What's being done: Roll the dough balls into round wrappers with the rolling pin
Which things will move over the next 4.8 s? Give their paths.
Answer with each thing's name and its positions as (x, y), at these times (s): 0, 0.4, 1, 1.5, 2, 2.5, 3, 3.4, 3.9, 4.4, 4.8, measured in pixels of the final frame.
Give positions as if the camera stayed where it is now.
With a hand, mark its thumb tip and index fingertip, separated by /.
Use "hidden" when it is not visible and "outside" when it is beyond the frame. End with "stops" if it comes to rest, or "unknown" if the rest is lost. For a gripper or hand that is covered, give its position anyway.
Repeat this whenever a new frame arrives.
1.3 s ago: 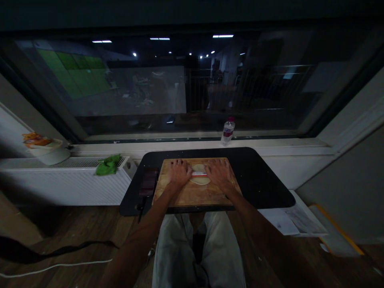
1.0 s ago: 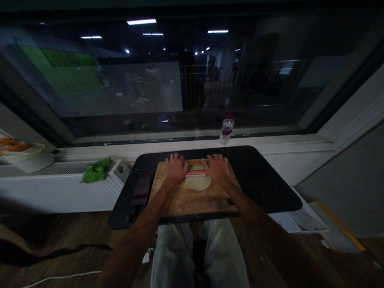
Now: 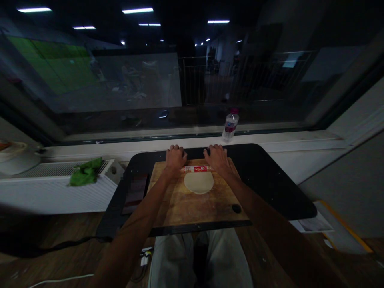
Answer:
wooden rolling pin with red and white label: (196, 169) (197, 171) (199, 177) (200, 183) (200, 187) (200, 193) (200, 192) (200, 186) (197, 177) (200, 169) (200, 169)
left hand: (184, 151)/(182, 153) (184, 156)/(183, 157) (187, 170)/(185, 169) (188, 180)/(188, 175) (188, 187)/(190, 180) (189, 196)/(192, 187) (188, 197)/(191, 184) (187, 187)/(189, 178) (184, 175)/(177, 166) (198, 190)/(201, 184) (197, 188)/(199, 181)
right hand: (205, 149)/(208, 149) (206, 154)/(209, 153) (209, 169)/(211, 165) (210, 179)/(212, 170) (211, 186)/(213, 175) (212, 195)/(213, 182) (213, 196)/(213, 181) (211, 183)/(210, 172) (211, 183)/(208, 175) (216, 178)/(214, 170) (216, 178)/(214, 170)

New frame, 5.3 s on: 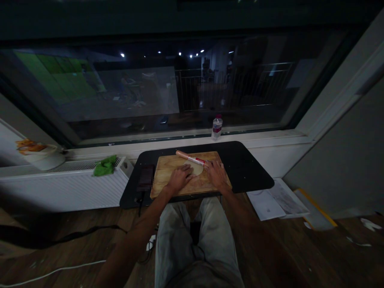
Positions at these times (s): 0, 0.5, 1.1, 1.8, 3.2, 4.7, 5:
wooden rolling pin with red and white label: (194, 159) (194, 160) (199, 156) (201, 155) (200, 156) (199, 160) (199, 159)
left hand: (194, 175)/(194, 172) (198, 174)/(195, 166) (199, 175)/(203, 167) (199, 178)/(202, 171) stops

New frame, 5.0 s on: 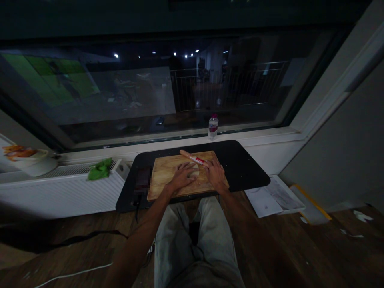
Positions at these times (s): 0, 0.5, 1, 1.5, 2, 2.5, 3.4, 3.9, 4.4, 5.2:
left hand: (195, 176)/(198, 171) (195, 175)/(199, 171) (196, 176)/(199, 170) (195, 177)/(196, 178) (197, 177)/(197, 179) (195, 177)/(197, 180) (194, 177)/(197, 179) (195, 182)/(198, 178) (196, 182)/(199, 178) (194, 177)/(196, 172)

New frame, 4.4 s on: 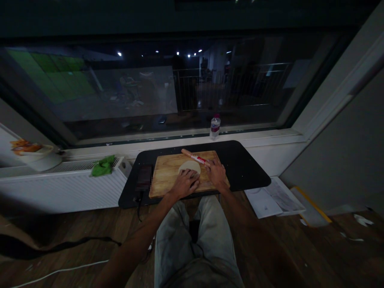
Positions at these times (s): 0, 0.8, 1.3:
left hand: (197, 181)/(200, 177) (195, 176)/(198, 171) (197, 174)/(197, 166)

